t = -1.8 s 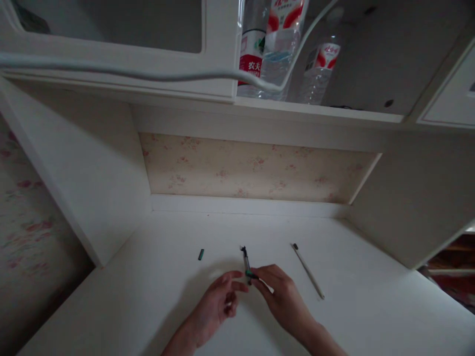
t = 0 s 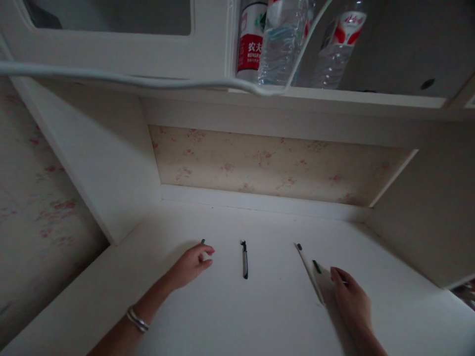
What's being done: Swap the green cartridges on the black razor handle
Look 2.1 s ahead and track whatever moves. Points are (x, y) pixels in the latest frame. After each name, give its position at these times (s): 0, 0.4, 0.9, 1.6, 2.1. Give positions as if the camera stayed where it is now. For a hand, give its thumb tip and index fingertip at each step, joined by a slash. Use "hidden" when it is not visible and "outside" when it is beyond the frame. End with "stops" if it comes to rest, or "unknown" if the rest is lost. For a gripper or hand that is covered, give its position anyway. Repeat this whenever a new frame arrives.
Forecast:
green razor cartridge: (203, 242) (202, 244) (207, 245) (214, 253) (216, 252)
left hand: (213, 261)/(215, 253) (202, 251)/(208, 239) (212, 250)/(210, 233) (209, 253)/(215, 242) (209, 254)/(215, 244)
right hand: (334, 270)/(332, 271) (335, 270)/(332, 271) (334, 270)/(332, 270) (324, 271)/(323, 275) (242, 257)/(246, 250)

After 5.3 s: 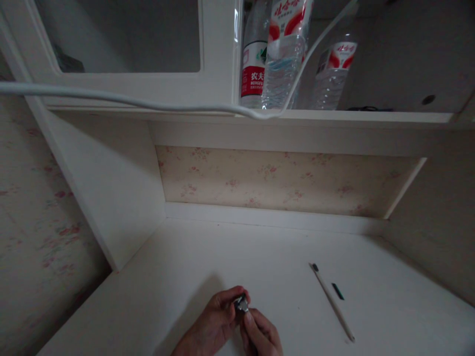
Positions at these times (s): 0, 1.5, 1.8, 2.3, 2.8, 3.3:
black and grey razor handle: (246, 312) (295, 288) (315, 283) (327, 281) (326, 283) (327, 293)
green razor cartridge: (240, 299) (285, 268) (303, 269) (318, 266) (314, 268) (313, 268)
left hand: (232, 310)/(239, 291) (237, 292)/(239, 281) (241, 297)/(245, 287) (242, 300)/(246, 288) (242, 299)/(247, 291) (245, 299)/(249, 301)
right hand: (246, 313)/(240, 329) (292, 282)/(288, 283) (314, 281)/(310, 283) (325, 280)/(324, 282) (321, 280)/(321, 283) (248, 294)/(245, 306)

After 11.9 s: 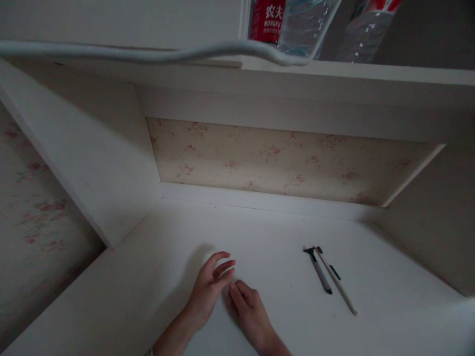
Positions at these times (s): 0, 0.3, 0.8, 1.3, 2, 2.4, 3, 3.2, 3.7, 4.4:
left hand: (233, 269)/(230, 257) (236, 273)/(245, 276) (247, 285)/(254, 288) (246, 287)/(254, 291) (250, 292)/(255, 296) stops
right hand: (231, 282)/(234, 304) (234, 281)/(229, 302) (238, 282)/(225, 301) (238, 288)/(221, 295) (236, 293)/(224, 295) (236, 293)/(224, 291) (235, 293)/(222, 294) (235, 293)/(222, 295) (235, 292)/(222, 296) (235, 293)/(222, 291)

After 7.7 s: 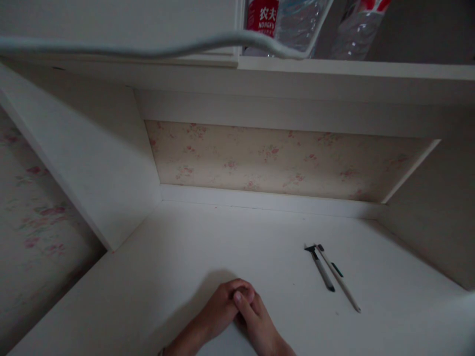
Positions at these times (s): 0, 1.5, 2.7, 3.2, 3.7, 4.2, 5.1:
black and grey razor handle: (323, 271) (323, 271) (323, 271) (323, 271) (318, 264) (243, 267) (202, 255)
green razor cartridge: (310, 248) (310, 248) (310, 248) (310, 248) (310, 248) (240, 243) (205, 234)
left hand: (253, 291)/(258, 296) (253, 293)/(258, 296) (252, 292)/(257, 295) (251, 287)/(256, 298) (254, 296)/(256, 300) (242, 277)/(246, 277) (207, 256)/(210, 254)
right hand: (236, 293)/(224, 293) (237, 292)/(224, 294) (236, 293)/(224, 293) (265, 279)/(260, 296) (323, 269)/(317, 257) (249, 268)/(251, 256) (262, 285)/(256, 275)

